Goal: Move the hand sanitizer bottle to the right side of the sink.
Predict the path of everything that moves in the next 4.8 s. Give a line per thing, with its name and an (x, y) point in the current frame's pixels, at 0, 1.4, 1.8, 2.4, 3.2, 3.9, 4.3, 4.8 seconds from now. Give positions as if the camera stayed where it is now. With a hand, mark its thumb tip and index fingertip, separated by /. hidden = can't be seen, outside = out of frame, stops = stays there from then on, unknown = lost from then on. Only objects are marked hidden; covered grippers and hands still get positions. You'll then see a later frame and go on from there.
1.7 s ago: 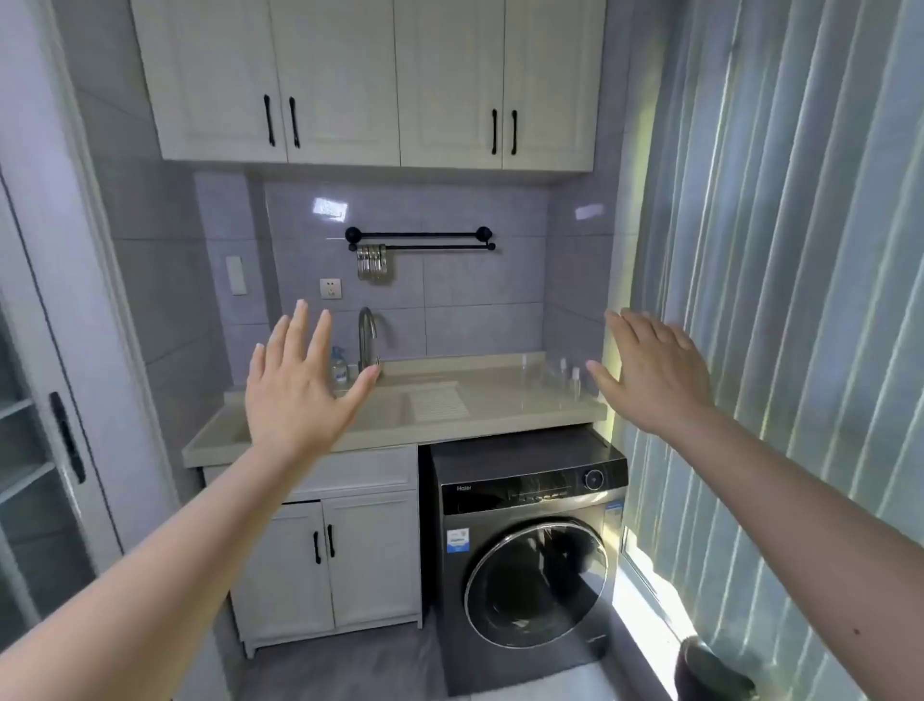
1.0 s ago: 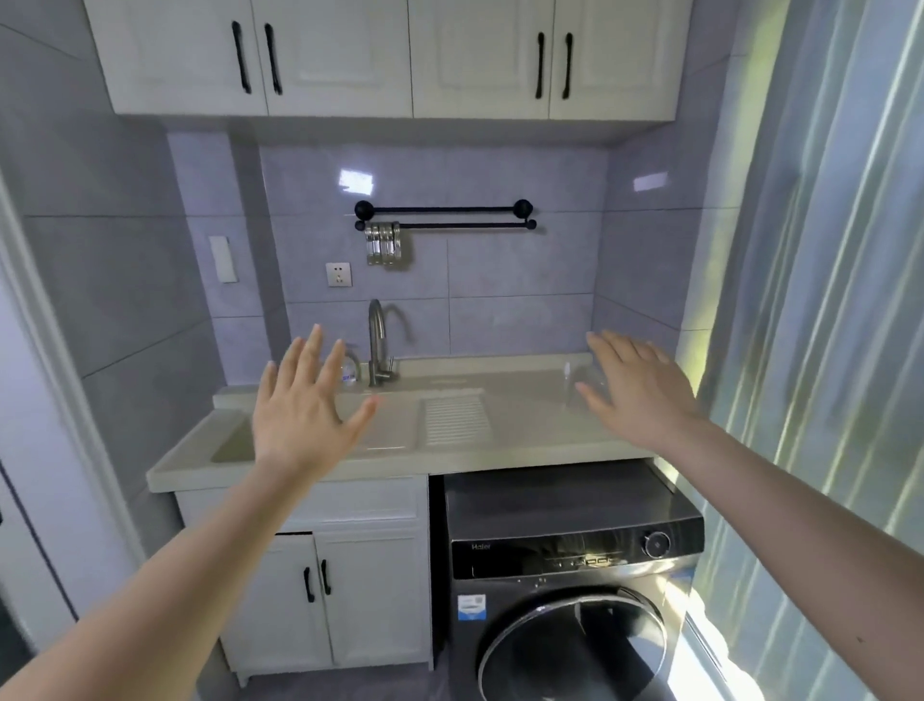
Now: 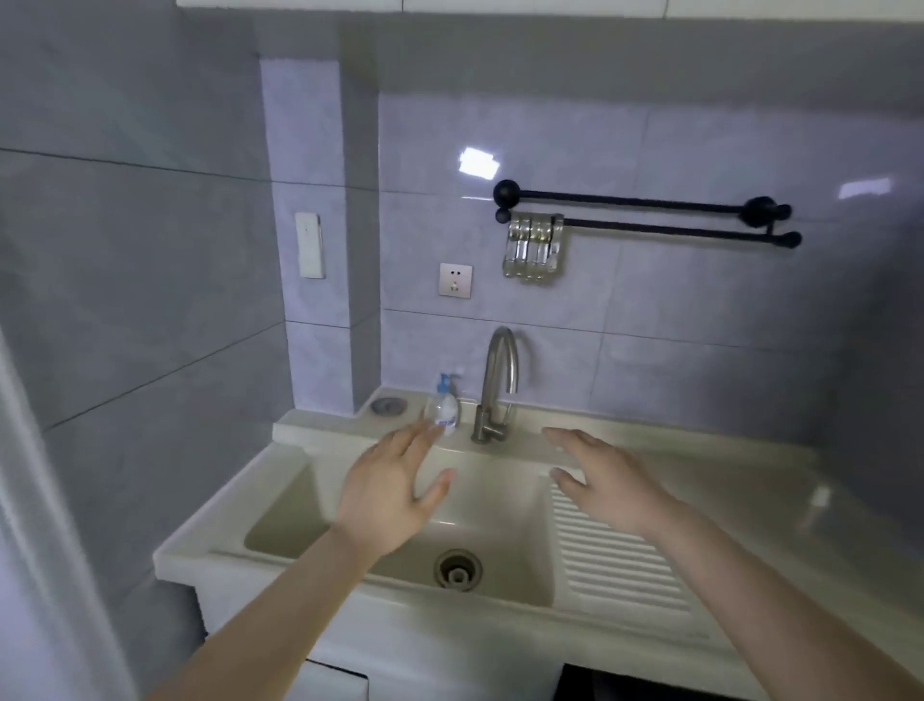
clear hand sanitizer bottle with blue pump: (443, 408) (435, 402) (436, 405) (450, 410) (685, 573) (755, 561) (749, 559) (767, 570)
left hand: (449, 474)/(440, 444) (426, 381)/(429, 386) (430, 391)/(437, 391) (443, 403)/(450, 398) (679, 561)/(693, 547) (743, 547)/(763, 537) (738, 551)/(756, 546) (761, 566)/(764, 545)
right hand: (551, 469)/(541, 425) (433, 413)/(452, 400) (425, 415)/(450, 399) (435, 424)/(458, 404) (652, 605)/(689, 562) (737, 590)/(755, 552) (746, 588)/(739, 548) (768, 599)/(741, 550)

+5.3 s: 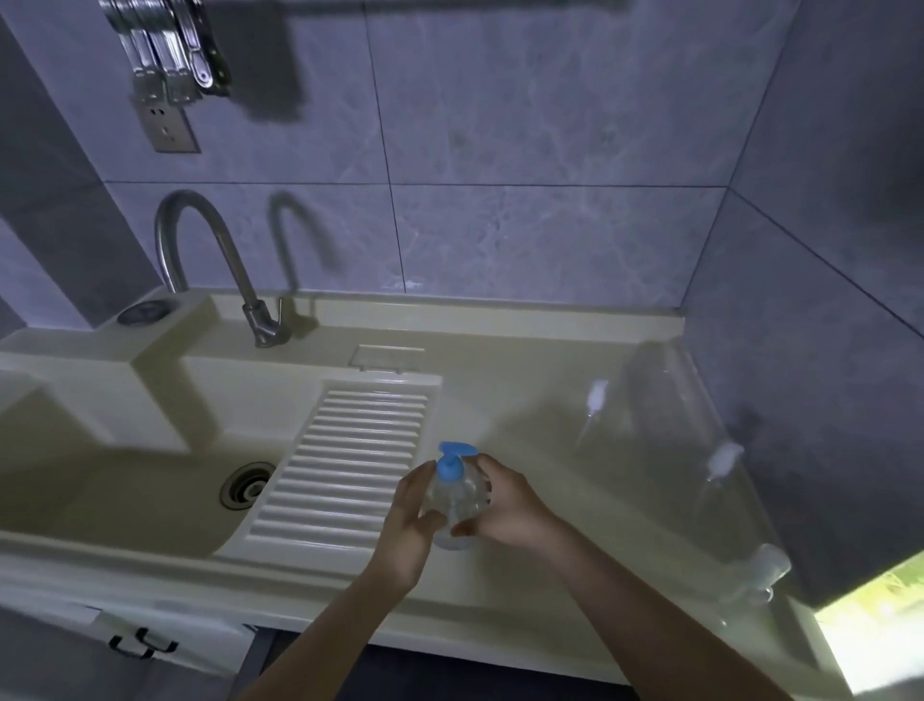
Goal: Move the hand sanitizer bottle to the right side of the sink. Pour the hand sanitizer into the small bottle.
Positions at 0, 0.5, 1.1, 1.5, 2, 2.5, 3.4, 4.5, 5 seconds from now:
small clear plastic bottle: (738, 595) (738, 595) (644, 576) (578, 562) (447, 635) (425, 650) outside (305, 667) (325, 677)
white spray cap with dip tube: (765, 567) (765, 567) (711, 574) (669, 579) (505, 657) (493, 670) outside outside outside
left hand: (442, 514)/(447, 468) (411, 530)/(405, 485) (539, 554)/(558, 559) (515, 574)/(533, 563) (391, 614)/(403, 648) (365, 629)/(361, 690) (366, 667)/outside outside/(343, 665) outside/(374, 694)
right hand: (449, 535)/(454, 463) (527, 537)/(544, 467) (730, 557)/(768, 535) (657, 542)/(673, 585) (497, 615)/(500, 655) (504, 598)/(480, 620) outside outside outside

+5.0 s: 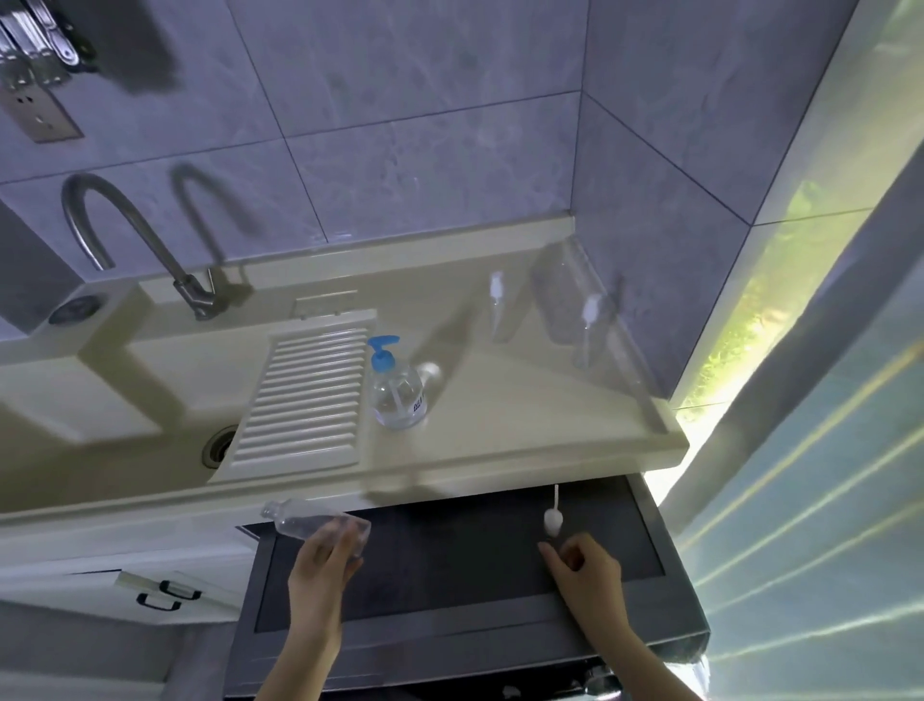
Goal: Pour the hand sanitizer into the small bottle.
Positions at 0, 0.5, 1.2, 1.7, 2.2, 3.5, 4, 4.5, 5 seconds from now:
small clear plastic bottle: (319, 526) (321, 541) (209, 468) (254, 442) (324, 405) (339, 381) stops
left hand: (357, 525)/(356, 520) (369, 539)/(364, 549) (244, 481)/(225, 464) (282, 462)/(264, 444) (326, 431)/(310, 389) (302, 380)/(331, 400) stops
right hand: (543, 552)/(568, 573) (434, 502)/(455, 527) (371, 334)/(390, 344) (392, 325)/(395, 349) (365, 330)/(365, 355) (384, 340)/(379, 350) (382, 338)/(379, 346) (369, 340)/(388, 358) (383, 345)/(394, 359)

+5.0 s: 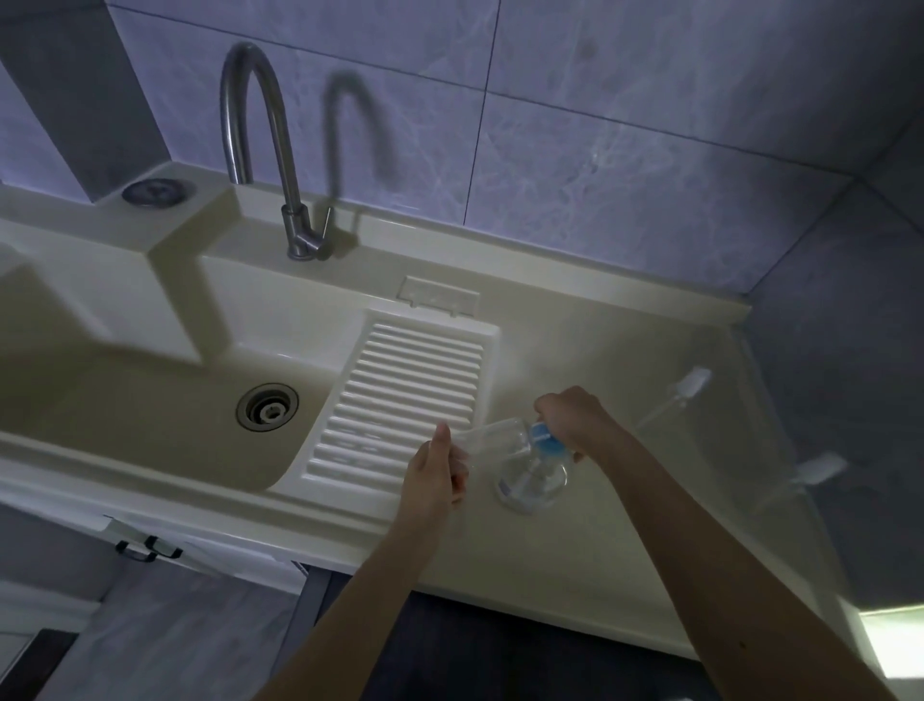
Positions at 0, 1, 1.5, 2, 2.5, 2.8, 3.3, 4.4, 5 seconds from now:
left hand: (441, 423)/(465, 460) (445, 421)/(463, 455) (444, 427)/(462, 462) (445, 429)/(465, 461) (442, 433)/(463, 464) stops
right hand: (544, 410)/(542, 425) (518, 394)/(529, 414) (532, 381)/(539, 420) (522, 385)/(528, 414) (518, 382)/(533, 411) (540, 409)/(542, 421) (521, 386)/(529, 414) (541, 419)/(545, 433) (529, 408)/(531, 420)

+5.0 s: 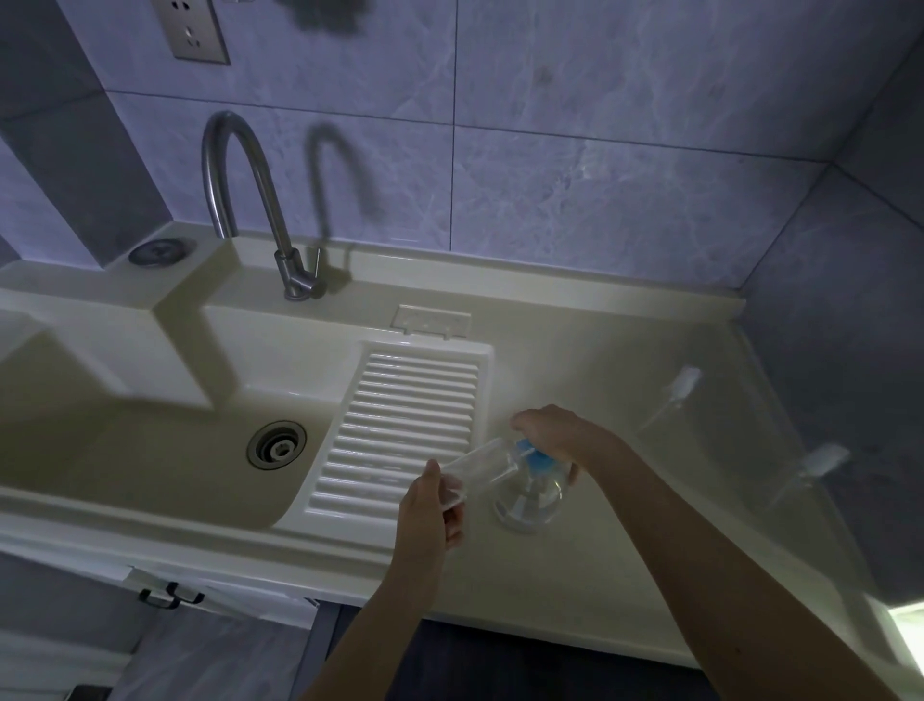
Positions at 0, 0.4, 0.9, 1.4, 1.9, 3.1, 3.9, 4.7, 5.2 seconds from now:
right hand: (518, 424)/(524, 435) (526, 426)/(530, 436) (527, 440)/(541, 453) (511, 426)/(527, 439) (521, 429)/(526, 444) (537, 434)/(534, 447) (529, 434)/(530, 449) (531, 429)/(535, 442) (511, 434)/(520, 446)

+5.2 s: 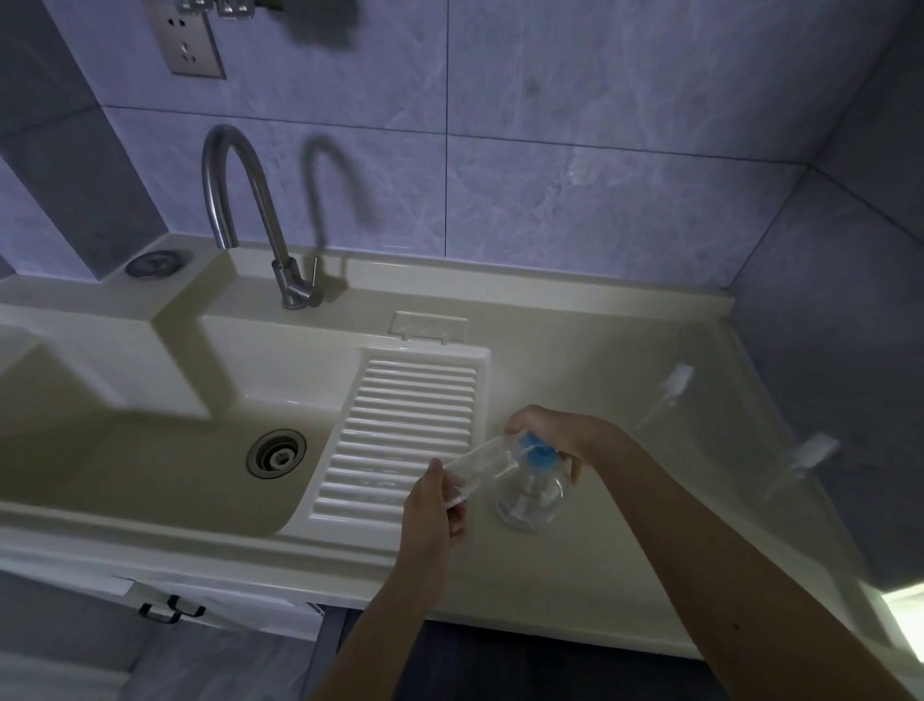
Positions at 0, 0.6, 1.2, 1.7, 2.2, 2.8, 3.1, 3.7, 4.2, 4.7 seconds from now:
right hand: (510, 433)/(519, 445) (525, 433)/(527, 450) (531, 431)/(532, 444) (508, 433)/(517, 443) (525, 437)/(529, 446) (523, 439)/(529, 453) (506, 430)/(521, 448) (527, 432)/(526, 444) (524, 418)/(524, 438) (510, 395)/(517, 424)

